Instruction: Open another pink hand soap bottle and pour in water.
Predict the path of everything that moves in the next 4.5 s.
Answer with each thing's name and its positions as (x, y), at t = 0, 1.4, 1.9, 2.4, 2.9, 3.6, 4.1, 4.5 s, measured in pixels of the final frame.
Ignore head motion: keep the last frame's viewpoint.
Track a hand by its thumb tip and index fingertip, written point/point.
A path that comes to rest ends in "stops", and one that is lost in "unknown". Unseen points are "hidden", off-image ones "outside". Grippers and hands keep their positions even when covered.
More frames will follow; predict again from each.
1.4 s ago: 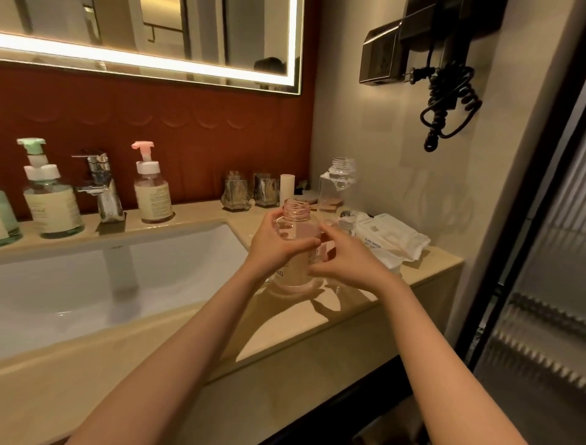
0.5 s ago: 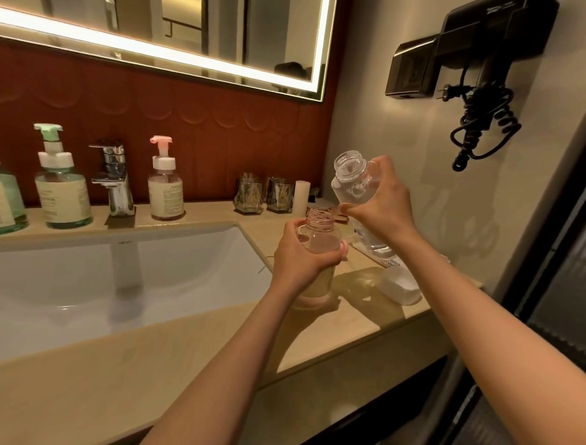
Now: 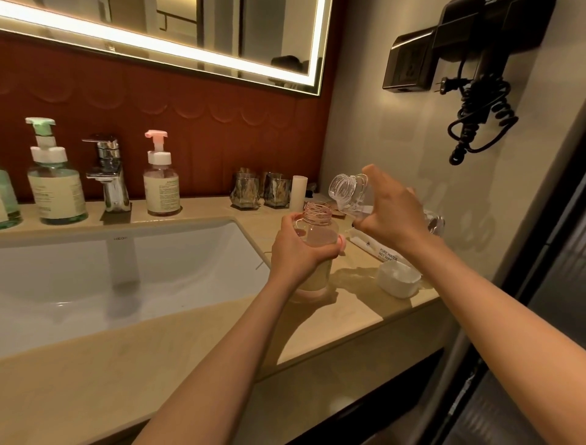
right hand: (356, 217)/(360, 176) (361, 208)/(346, 166) (364, 210)/(350, 166) (364, 209)/(349, 165) (363, 208)/(348, 166) stops

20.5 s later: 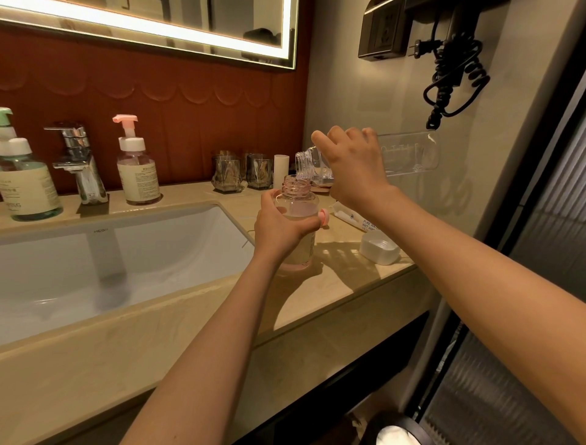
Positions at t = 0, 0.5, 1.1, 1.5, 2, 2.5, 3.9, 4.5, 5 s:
clear plastic water bottle: (369, 157) (368, 156) (369, 155) (369, 153) (370, 152) (369, 151) (370, 148) (370, 145) (369, 142)
right hand: (340, 172)/(316, 133) (341, 170)/(316, 132) (341, 169)/(316, 132) (343, 166)/(316, 132) (343, 164)/(314, 132) (344, 163)/(315, 133) (343, 162)/(313, 131) (343, 161)/(315, 132) (342, 156)/(314, 128)

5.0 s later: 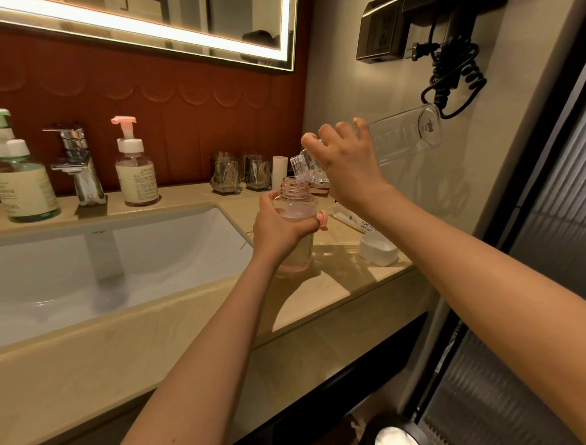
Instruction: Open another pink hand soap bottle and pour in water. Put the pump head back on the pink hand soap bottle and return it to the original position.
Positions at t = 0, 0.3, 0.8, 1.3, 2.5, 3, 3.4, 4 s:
clear plastic water bottle: (367, 144) (367, 143) (366, 137) (364, 132) (362, 124) (368, 138) (354, 184) (343, 195)
right hand: (340, 158)/(312, 130) (340, 159)/(314, 134) (337, 174)/(310, 150) (333, 171)/(308, 150) (330, 173)/(306, 153) (339, 170)/(315, 147) (335, 182)/(330, 142) (324, 181)/(355, 155)

